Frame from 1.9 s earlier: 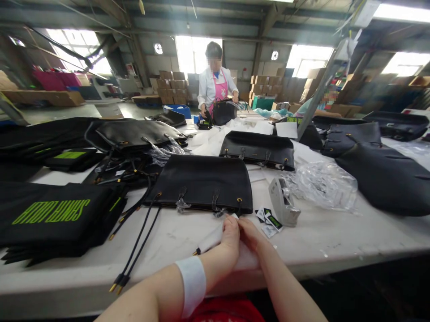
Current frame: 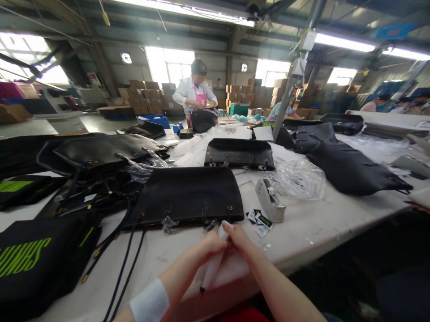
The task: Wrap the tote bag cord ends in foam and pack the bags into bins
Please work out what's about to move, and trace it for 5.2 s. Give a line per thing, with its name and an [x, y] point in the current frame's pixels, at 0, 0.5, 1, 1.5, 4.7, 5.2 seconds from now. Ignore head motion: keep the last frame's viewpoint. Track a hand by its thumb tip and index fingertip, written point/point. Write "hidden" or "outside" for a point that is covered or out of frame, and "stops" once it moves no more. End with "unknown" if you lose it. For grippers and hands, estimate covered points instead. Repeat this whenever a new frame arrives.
right hand: [223, 223]/[223, 234] [222, 221]/[226, 233] [265, 200]/[265, 203] [278, 197]/[279, 200] [225, 232]/[230, 240] [227, 223]/[232, 233]

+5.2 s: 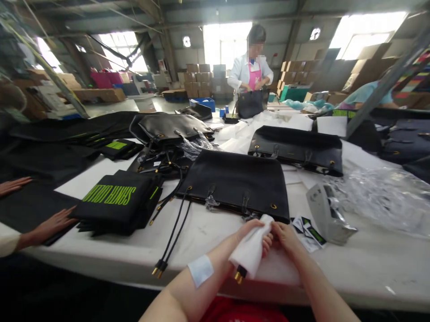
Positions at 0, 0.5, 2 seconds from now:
left hand: [263, 226]/[269, 234] [255, 245]/[248, 248] [235, 246]/[242, 248]
right hand: [269, 222]/[272, 234] [261, 238]/[261, 244] [252, 247]/[257, 251]

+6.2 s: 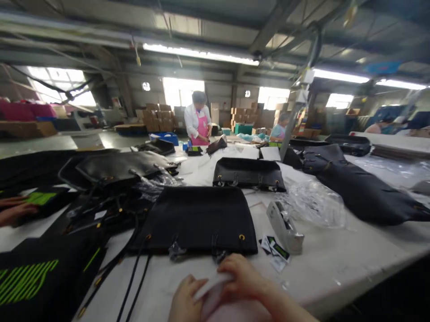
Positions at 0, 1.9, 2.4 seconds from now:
white foam sheet around cord ends: [214, 291] [222, 295] [219, 300]
right hand: [221, 299]/[217, 272] [229, 298]/[226, 293] [234, 296]/[224, 286]

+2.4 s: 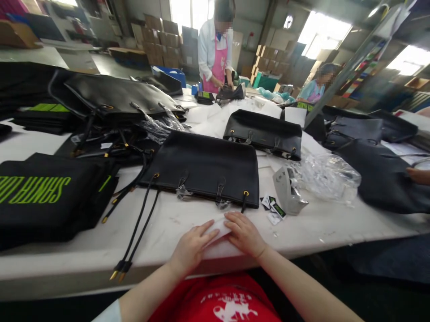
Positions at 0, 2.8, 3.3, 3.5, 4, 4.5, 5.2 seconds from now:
white foam sheet around cord ends: [218, 234] hidden hidden [228, 221] [225, 228] stops
strip of clear tape: hidden hidden hidden hidden hidden [299, 195] [308, 199]

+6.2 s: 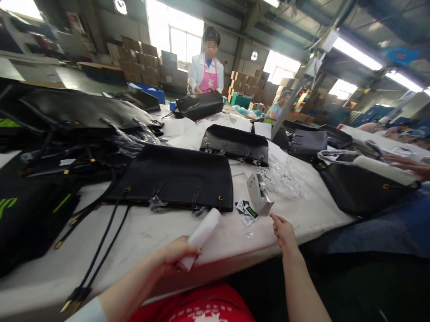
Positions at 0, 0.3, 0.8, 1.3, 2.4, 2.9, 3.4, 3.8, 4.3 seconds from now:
white foam sheet around cord ends: [201, 237] [200, 238] [201, 238] hidden [210, 232] [210, 234] [207, 235] [205, 235] [199, 222]
strip of clear tape: [268, 210] [267, 210] [254, 213] [221, 209] [247, 231] [217, 229] [216, 234] [214, 231] hidden
right hand: [271, 215]/[271, 217] [268, 215]/[269, 218] [256, 218]/[256, 219] [224, 206]/[224, 210] [249, 227]/[248, 233] [216, 226]/[219, 233] [215, 230]/[220, 236] [213, 232]/[218, 239] [207, 219]/[210, 227]

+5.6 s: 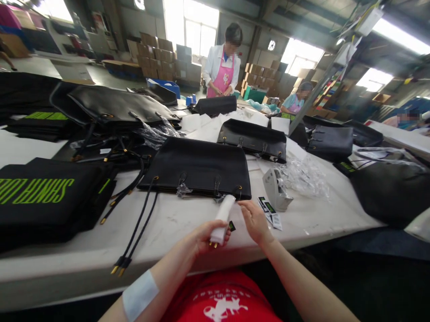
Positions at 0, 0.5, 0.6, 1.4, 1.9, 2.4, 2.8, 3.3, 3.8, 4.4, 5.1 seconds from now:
white foam sheet around cord ends: [222, 219] [215, 214] [215, 214] [217, 213] [219, 219] [219, 218] [218, 217] [218, 218] [218, 219] [219, 219] [217, 230]
strip of clear tape: hidden hidden hidden hidden hidden hidden hidden [289, 185] [293, 206] [289, 183] [192, 208]
left hand: [226, 223]/[229, 229] [203, 218]/[203, 215] [206, 222]/[204, 216] [208, 234]/[216, 232] [216, 222]/[217, 235] [221, 231]/[218, 236] [218, 228]/[213, 232] [219, 229]/[214, 233] unknown
right hand: [239, 211]/[234, 210] [213, 221]/[211, 223] [212, 221]/[210, 223] [213, 216]/[211, 223] [213, 220]/[212, 228] [218, 223]/[219, 234] [288, 190]/[286, 192] [293, 185]/[291, 190] [298, 210]/[300, 220] [292, 181]/[292, 188] [194, 202]/[200, 207]

